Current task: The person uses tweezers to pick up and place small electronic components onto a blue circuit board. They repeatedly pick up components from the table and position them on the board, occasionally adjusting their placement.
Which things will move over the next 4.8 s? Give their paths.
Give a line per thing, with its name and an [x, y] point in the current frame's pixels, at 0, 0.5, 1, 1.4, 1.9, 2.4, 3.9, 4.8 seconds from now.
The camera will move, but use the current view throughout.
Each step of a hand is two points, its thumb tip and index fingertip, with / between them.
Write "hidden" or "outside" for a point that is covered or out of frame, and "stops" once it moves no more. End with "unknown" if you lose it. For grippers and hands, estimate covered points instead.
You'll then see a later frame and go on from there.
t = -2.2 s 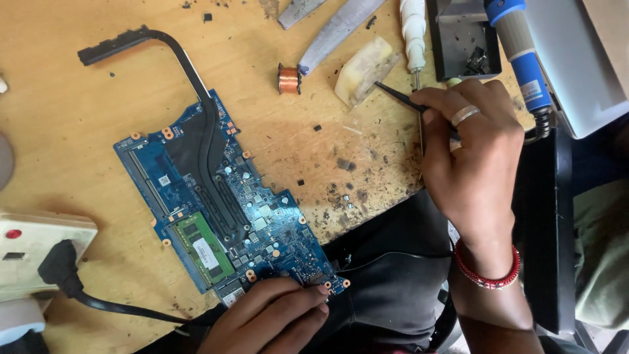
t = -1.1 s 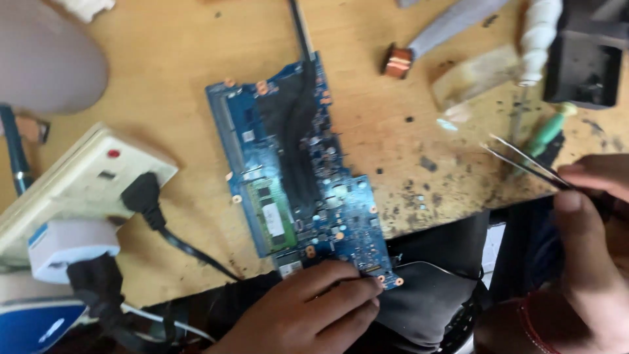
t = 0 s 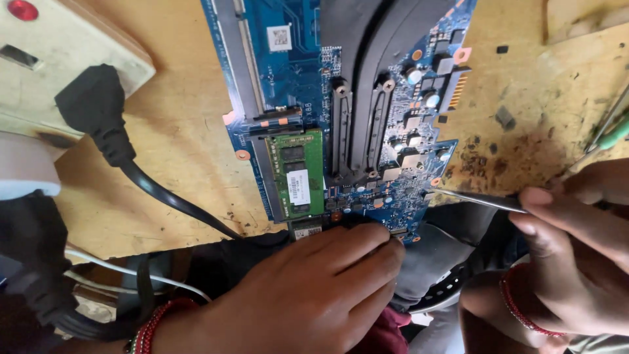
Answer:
metal tweezers: [501, 204] [469, 199] [471, 194] [474, 188] [461, 190] [466, 198] [486, 187] [461, 191]
blue circuit board: [358, 143] [351, 142] [350, 135] [350, 130] [350, 129] [353, 139] [351, 128] [352, 128]
left hand: [392, 277]/[390, 267] [392, 276]/[391, 264] [390, 276]/[395, 262] [393, 275]/[396, 264] [393, 280]/[399, 263] [387, 271]/[391, 259] [399, 278]/[400, 265] [401, 281]/[402, 264]
right hand: [527, 201]/[536, 197] [487, 231]/[489, 189] [499, 257]/[490, 195] [504, 191]/[504, 183] [495, 196]/[482, 188] [496, 196]/[494, 201] [494, 225]/[511, 183] [491, 219]/[481, 185]

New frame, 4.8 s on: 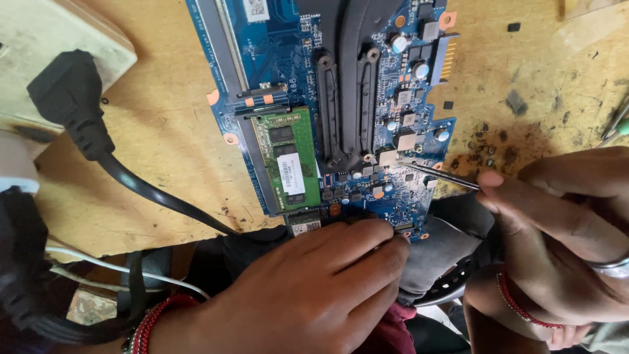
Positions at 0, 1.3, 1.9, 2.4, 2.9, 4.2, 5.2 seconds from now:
metal tweezers: [462, 182] [484, 188] [513, 187] [462, 171] [452, 166] [470, 167] [452, 162]
blue circuit board: [347, 120] [346, 116] [347, 110] [349, 109] stops
right hand: [494, 211]/[482, 176] [510, 195]/[489, 189] [541, 198]/[554, 171] [491, 175]/[477, 164] [492, 183]/[465, 156] [528, 187]/[493, 173] [506, 155]/[474, 165]

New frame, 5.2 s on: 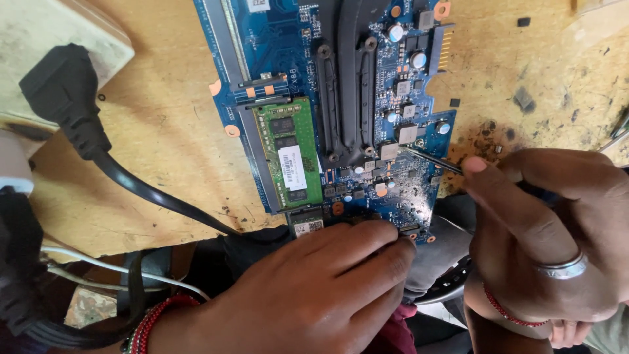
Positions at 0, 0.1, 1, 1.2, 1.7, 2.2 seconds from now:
metal tweezers: [450, 166] [449, 165] [520, 187] [481, 183] [447, 178] [434, 172]
right hand: [503, 159]/[472, 168] [498, 156]/[473, 164] [536, 210]/[543, 167] [505, 193]/[501, 168] [465, 224]/[468, 181] [451, 238]/[451, 175]

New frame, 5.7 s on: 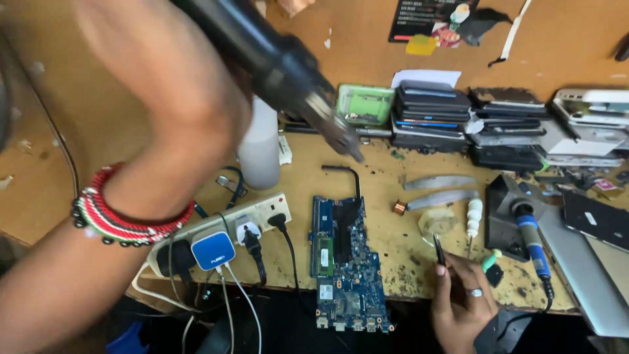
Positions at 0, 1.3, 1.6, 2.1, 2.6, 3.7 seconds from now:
metal tweezers: [440, 254] [428, 248] stops
black hot air gun: [270, 64] [368, 185] [368, 188] [369, 190] stops
left hand: outside/[248, 2] [371, 163]/[382, 179] [372, 166]/[381, 181] [375, 170]/[381, 186] stops
right hand: [442, 268]/[446, 256] [432, 258]/[432, 249] [431, 258]/[432, 250] stops

